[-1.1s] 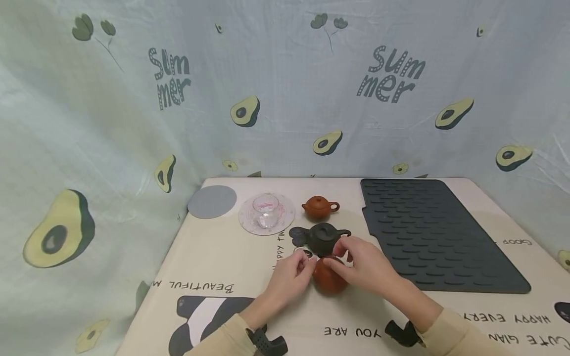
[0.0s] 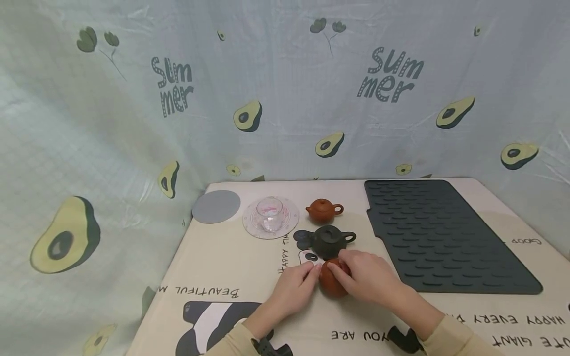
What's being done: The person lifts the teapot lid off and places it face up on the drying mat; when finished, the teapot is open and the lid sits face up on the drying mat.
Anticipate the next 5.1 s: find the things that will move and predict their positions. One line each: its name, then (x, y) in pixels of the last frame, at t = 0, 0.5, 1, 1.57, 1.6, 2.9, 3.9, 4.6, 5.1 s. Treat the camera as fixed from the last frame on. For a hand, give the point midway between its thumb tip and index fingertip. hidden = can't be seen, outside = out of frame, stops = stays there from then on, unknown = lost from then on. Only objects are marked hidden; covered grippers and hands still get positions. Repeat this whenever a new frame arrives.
reddish-brown clay teapot lid: (334, 268) (334, 267) (339, 260) (344, 254) (344, 254) (372, 245) (419, 227) (448, 219) (457, 216)
right hand: (335, 269) (337, 266) (338, 253) (342, 246) (342, 245) (358, 244) (409, 225) (447, 216) (456, 217)

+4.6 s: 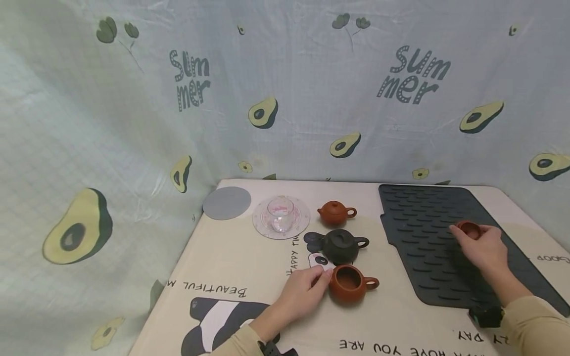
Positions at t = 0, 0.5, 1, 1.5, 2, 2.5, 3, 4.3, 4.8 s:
reddish-brown clay teapot lid: (468, 231) (479, 229) (484, 230) (481, 231) (482, 231) (476, 227) (482, 229) stops
left hand: (323, 279) (323, 280) (323, 279) (323, 278) (322, 278) (323, 276) (324, 273) (318, 240) (317, 241)
right hand: (467, 228) (477, 230) (488, 231) (485, 234) (484, 235) (473, 223) (416, 206) (337, 236) (339, 235)

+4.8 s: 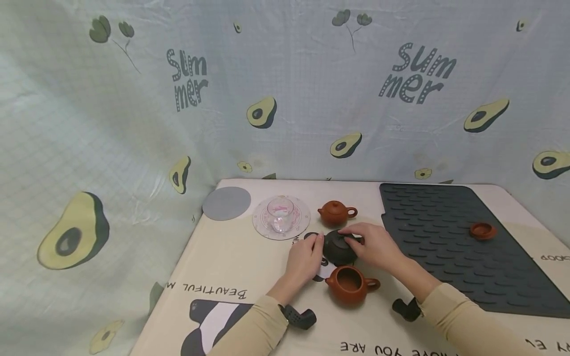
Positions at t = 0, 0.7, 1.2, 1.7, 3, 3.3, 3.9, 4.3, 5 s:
black clay teapot lid: (338, 239) (338, 239) (344, 236) (350, 236) (364, 222) (366, 219) (377, 216) (403, 213) (448, 219)
right hand: (339, 237) (340, 239) (344, 232) (349, 231) (362, 216) (364, 214) (369, 217) (389, 214) (445, 214)

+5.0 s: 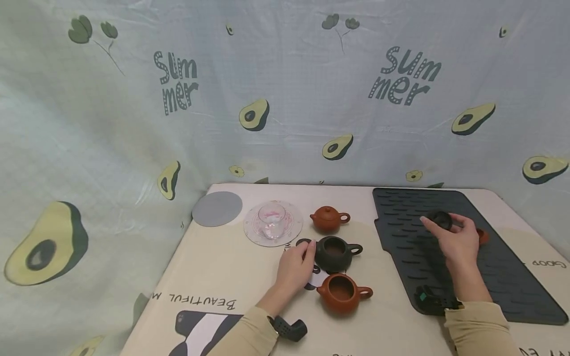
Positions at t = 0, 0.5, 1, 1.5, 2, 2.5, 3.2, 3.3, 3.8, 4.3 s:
black clay teapot lid: (439, 221) (450, 232) (446, 237) (445, 237) (446, 237) (448, 236) (449, 239) stops
left hand: (310, 251) (309, 252) (309, 252) (309, 252) (309, 253) (308, 251) (306, 248) (304, 245) (307, 233) (308, 224)
right hand: (436, 216) (448, 227) (446, 234) (446, 235) (448, 235) (452, 232) (429, 215) (416, 213) (362, 220) (337, 216)

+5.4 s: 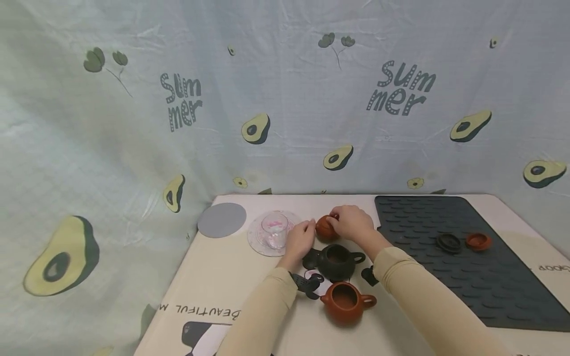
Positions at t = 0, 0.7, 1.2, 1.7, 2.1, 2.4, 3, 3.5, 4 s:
small reddish-brown clay teapot lid: (328, 221) (329, 221) (336, 224) (349, 223) (358, 224) (367, 227) (394, 225) (410, 226) hidden
right hand: (326, 219) (328, 217) (336, 220) (347, 220) (360, 219) (368, 220) (381, 224) (405, 226) unknown

